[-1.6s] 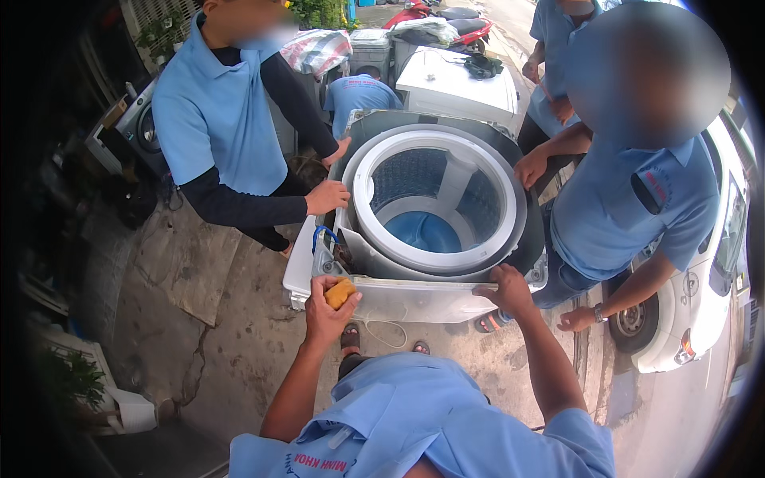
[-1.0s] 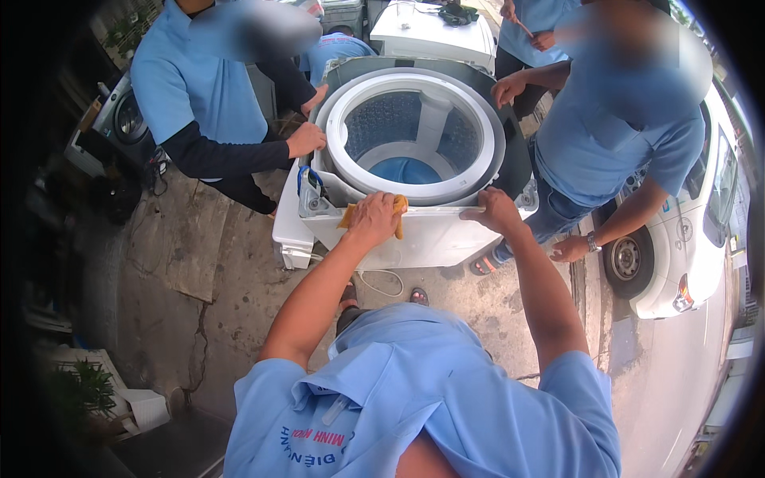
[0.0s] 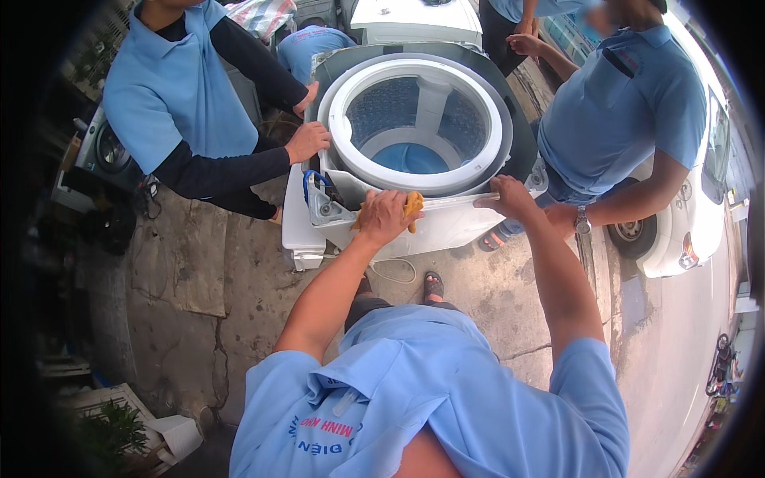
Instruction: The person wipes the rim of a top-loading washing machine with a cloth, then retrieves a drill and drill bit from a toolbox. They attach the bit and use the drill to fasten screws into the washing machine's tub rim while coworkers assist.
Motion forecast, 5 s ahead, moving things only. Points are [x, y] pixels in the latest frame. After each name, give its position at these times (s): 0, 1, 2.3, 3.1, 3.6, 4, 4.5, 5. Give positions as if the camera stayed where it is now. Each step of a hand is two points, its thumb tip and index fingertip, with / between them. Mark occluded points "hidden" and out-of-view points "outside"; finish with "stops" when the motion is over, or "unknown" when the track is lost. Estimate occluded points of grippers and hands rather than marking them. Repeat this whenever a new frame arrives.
orange cloth: [399, 209] [403, 219] [372, 248] [384, 302] [390, 325] [390, 331] [392, 336] [394, 337]
white top-loading washing machine: [418, 146] [417, 126] [415, 154] [409, 188] [416, 199] [415, 203] stops
left hand: [422, 217]/[404, 205] [408, 232]/[396, 219] [391, 260]/[376, 243] [396, 314]/[385, 299] [401, 335]/[387, 322] [403, 340]/[389, 327] [404, 344]/[390, 332] [405, 348]/[393, 335]
right hand: [477, 206]/[496, 194] [474, 224]/[478, 186] [457, 256]/[467, 239] [462, 308]/[474, 292] [461, 329]/[477, 312] [460, 334]/[478, 317] [462, 337]/[479, 321] [463, 341]/[481, 326]

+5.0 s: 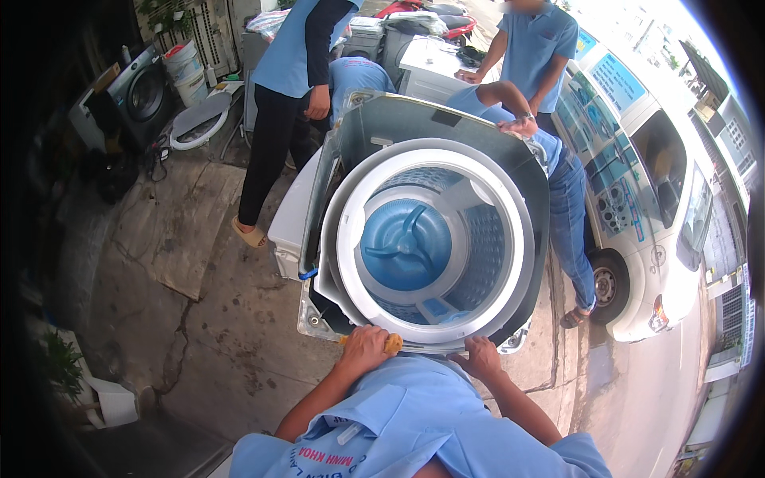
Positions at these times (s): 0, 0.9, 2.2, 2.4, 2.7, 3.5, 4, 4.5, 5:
orange cloth: [385, 343] [393, 348] [394, 340] [394, 340] [396, 336] [396, 328] [390, 315] [380, 304] [383, 299]
white top-loading washing machine: [428, 229] [424, 232] [417, 232] [417, 233] [417, 231] [416, 231] [417, 242] [424, 254] [429, 254]
left hand: [394, 355]/[385, 341] [390, 349]/[388, 345] [397, 347]/[394, 337] [397, 341]/[392, 338] [398, 340]/[393, 336] [400, 340]/[396, 325] [398, 327]/[394, 313] [392, 320]/[383, 300] [391, 315]/[380, 291]
right hand: [450, 358]/[467, 347] [454, 362]/[472, 355] [459, 354]/[475, 347] [459, 353]/[475, 345] [459, 352]/[475, 342] [461, 344]/[474, 334] [460, 336]/[479, 328] [451, 329]/[471, 316] [450, 324]/[471, 311]

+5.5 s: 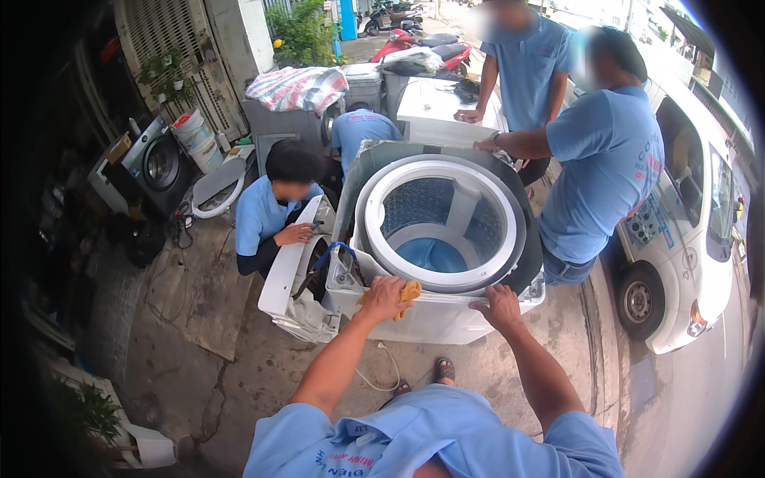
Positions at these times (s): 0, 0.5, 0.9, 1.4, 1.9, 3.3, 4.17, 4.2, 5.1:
orange cloth: [404, 295] [404, 294] [407, 293] [400, 292] [398, 300] [409, 290] [344, 371] [347, 379] [395, 384]
white top-loading washing machine: [436, 233] [438, 236] [434, 237] [430, 247] [436, 246] [435, 231] stops
left hand: [413, 305]/[403, 289] [415, 305]/[404, 288] [423, 305]/[415, 291] [426, 288]/[423, 282] [426, 290]/[424, 288] [419, 299]/[410, 287] [342, 356]/[343, 355] [345, 365]/[344, 366] [397, 378]/[389, 382]
right hand: [471, 308]/[487, 296] [471, 307]/[488, 294] [480, 307]/[497, 298] [489, 297]/[505, 288] [495, 296]/[513, 289] [477, 302]/[495, 295] [494, 367]/[502, 363] [499, 373]/[505, 370] [457, 281]/[450, 279]

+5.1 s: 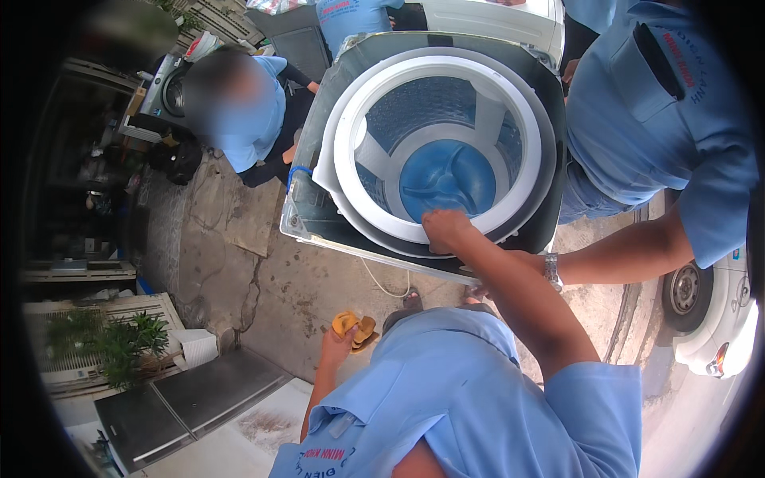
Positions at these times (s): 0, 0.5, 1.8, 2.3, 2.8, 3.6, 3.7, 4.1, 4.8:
orange cloth: [354, 327] [350, 362] [361, 371] [363, 387] [372, 375] [342, 304] [336, 300] [327, 302] [323, 288]
left hand: [355, 324]/[351, 323] [357, 363]/[358, 360] [369, 369]/[366, 369] [374, 386]/[370, 386] [382, 373]/[378, 373] [345, 297]/[347, 298] [338, 294]/[340, 293] [332, 294]/[332, 294] [334, 289]/[334, 289]
right hand: [435, 235]/[432, 228] [429, 236]/[427, 237] [535, 336]/[538, 342] [534, 330]/[537, 336] [541, 328]/[544, 334] [548, 180]/[564, 197] [553, 184]/[560, 194] [544, 201]/[569, 224] [512, 213]/[532, 216]

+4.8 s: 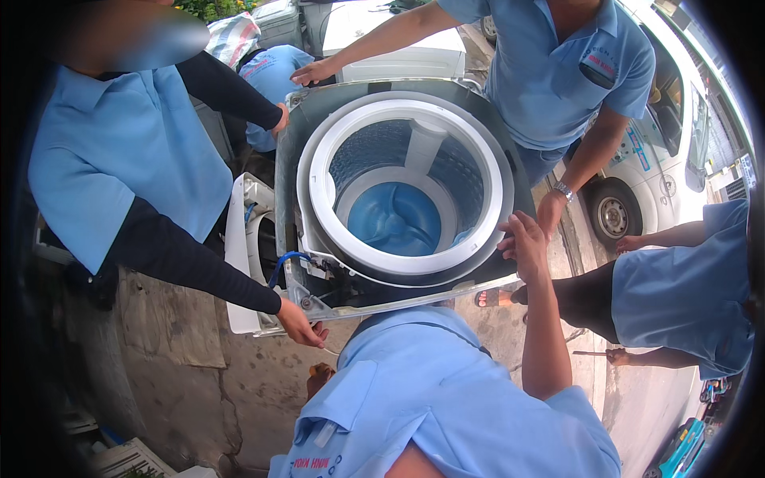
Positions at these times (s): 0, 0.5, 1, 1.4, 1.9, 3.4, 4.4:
left hand: [333, 369]/[331, 369] [326, 362]/[323, 361] [327, 358]/[324, 358] [334, 369]/[329, 372] [321, 356]/[320, 354] [332, 359]/[329, 357] [328, 375]/[320, 371]
right hand: [514, 216]/[517, 215] [558, 242]/[554, 239] [545, 246]/[541, 241] [532, 237]/[532, 234] [522, 241]/[522, 236] [517, 252]/[518, 248] [501, 252]/[503, 246]

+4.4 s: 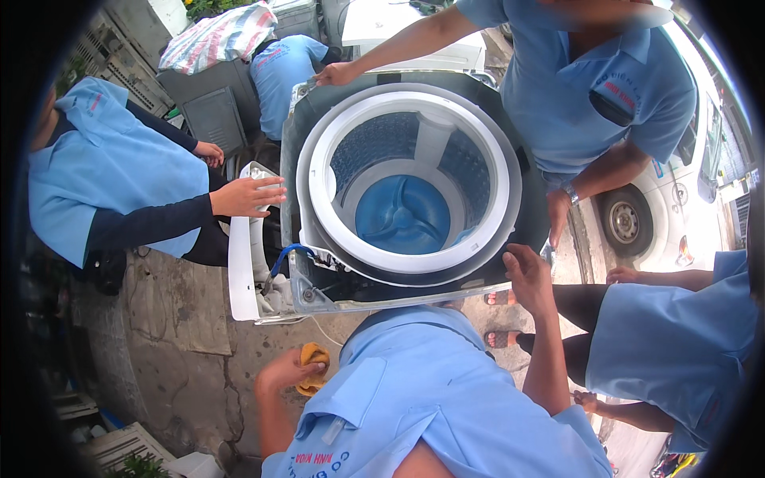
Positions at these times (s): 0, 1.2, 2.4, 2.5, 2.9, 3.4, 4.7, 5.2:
orange cloth: [312, 368] [326, 253] [273, 319] [279, 315] [276, 293] [270, 294] [266, 289] [264, 288]
left hand: [325, 368]/[318, 363] [297, 243]/[324, 234] [229, 311]/[250, 288] [226, 304]/[249, 280] [261, 309]/[256, 276] [258, 304]/[252, 277] [254, 299]/[250, 272] [254, 299]/[246, 273]
right hand: [506, 255]/[509, 248] [356, 331]/[334, 272] [496, 344]/[502, 355] [498, 346]/[503, 357] [507, 338]/[507, 348] [496, 335]/[496, 347] [490, 335]/[490, 342] [485, 338]/[487, 340]

